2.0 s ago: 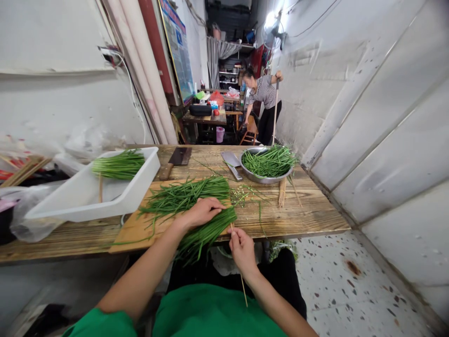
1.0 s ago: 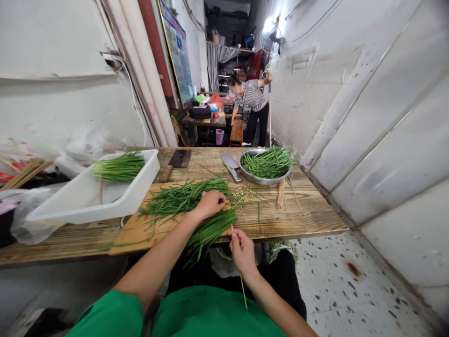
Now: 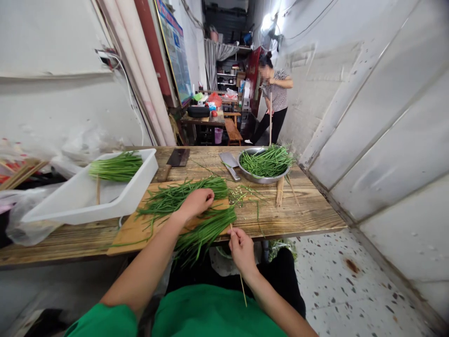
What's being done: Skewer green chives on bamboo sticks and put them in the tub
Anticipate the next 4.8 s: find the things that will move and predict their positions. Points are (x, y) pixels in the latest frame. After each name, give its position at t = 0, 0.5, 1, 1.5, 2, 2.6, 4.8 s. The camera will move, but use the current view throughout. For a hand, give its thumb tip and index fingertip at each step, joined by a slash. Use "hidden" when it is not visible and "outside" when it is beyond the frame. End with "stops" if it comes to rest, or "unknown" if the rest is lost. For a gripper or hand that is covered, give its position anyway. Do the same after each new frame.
left hand: (213, 200)/(214, 203) (217, 196)/(219, 197) (222, 203)/(225, 203) (221, 202)/(224, 198) (224, 201)/(224, 203) (227, 204)/(228, 207) unknown

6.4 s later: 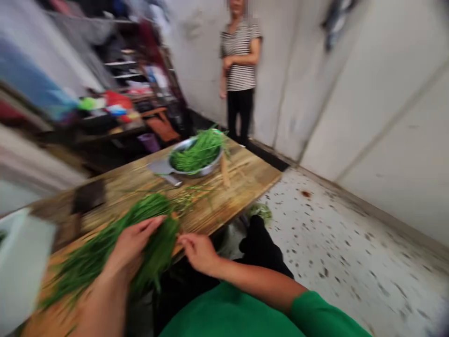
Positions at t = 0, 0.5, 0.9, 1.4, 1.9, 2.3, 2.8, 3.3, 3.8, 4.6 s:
bamboo skewer threaded with green chives: (163, 243) (159, 257) stops
left hand: (158, 220)/(159, 218) (142, 220)/(144, 217) (149, 216)/(150, 212) (140, 218)/(144, 216) (155, 228)/(160, 229) (156, 229)/(161, 228) (155, 229)/(160, 228) (153, 232)/(159, 227) (137, 236)/(142, 229) (145, 221)/(147, 224)
right hand: (182, 243)/(176, 245) (184, 253)/(179, 259) (184, 251)/(179, 258) (183, 253)/(177, 257) stops

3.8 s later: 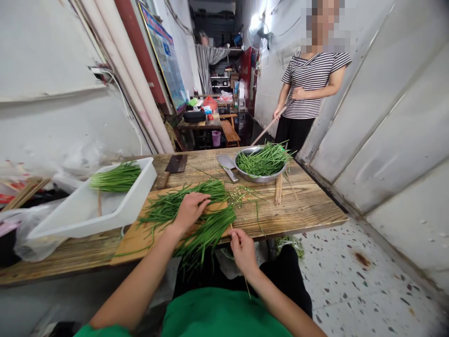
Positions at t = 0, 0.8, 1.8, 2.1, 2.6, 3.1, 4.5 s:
bamboo skewer threaded with green chives: (215, 225) (215, 225) (216, 223) (216, 223) (215, 224) (215, 223) (241, 194)
left hand: (211, 202)/(213, 199) (215, 194)/(214, 197) (219, 203)/(223, 203) (219, 203)/(223, 203) (218, 204)/(224, 203) (217, 207)/(223, 202) (201, 206)/(204, 194)
right hand: (234, 233)/(227, 235) (234, 233)/(227, 235) (233, 230)/(227, 233) (233, 230)/(227, 233) (232, 231)/(226, 233) (233, 229)/(226, 231) (261, 207)/(255, 204)

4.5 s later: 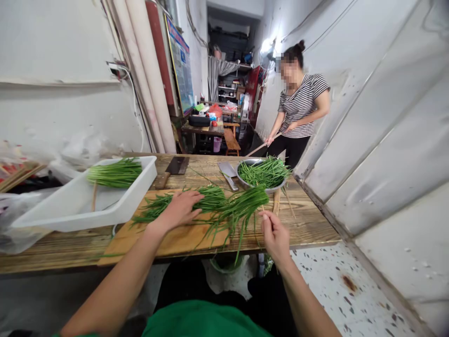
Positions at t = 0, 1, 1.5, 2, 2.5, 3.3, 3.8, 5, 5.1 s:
bamboo skewer threaded with green chives: (246, 203) (237, 229) (276, 238) (216, 205) (197, 217) (216, 215) (216, 214) (220, 213) (219, 213)
left hand: (204, 211)/(207, 199) (200, 275)/(203, 277) (206, 201)/(209, 194) (196, 188)/(203, 180) (176, 230)/(182, 219) (219, 197)/(220, 196) (220, 195)/(221, 196) (224, 198)/(225, 200) (224, 198)/(225, 200)
right hand: (265, 218)/(258, 215) (272, 228)/(268, 222) (300, 242)/(294, 241) (236, 218)/(230, 221) (219, 226)/(214, 235) (234, 224)/(229, 228) stops

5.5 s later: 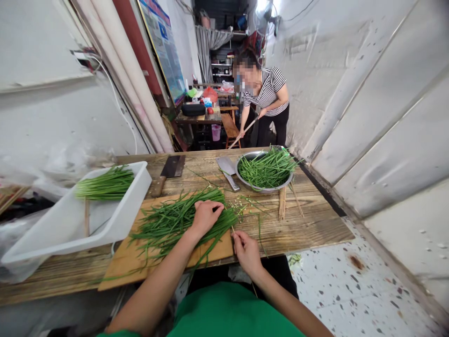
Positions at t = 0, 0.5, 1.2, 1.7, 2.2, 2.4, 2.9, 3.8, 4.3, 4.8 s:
left hand: (223, 206)/(225, 209) (224, 207)/(226, 209) (212, 194)/(214, 194) (211, 191)/(213, 193) (218, 197)/(219, 196) (219, 201)/(221, 201) (203, 182)/(201, 181) (217, 216)/(218, 215) (211, 206)/(214, 204) (221, 210)/(223, 210)

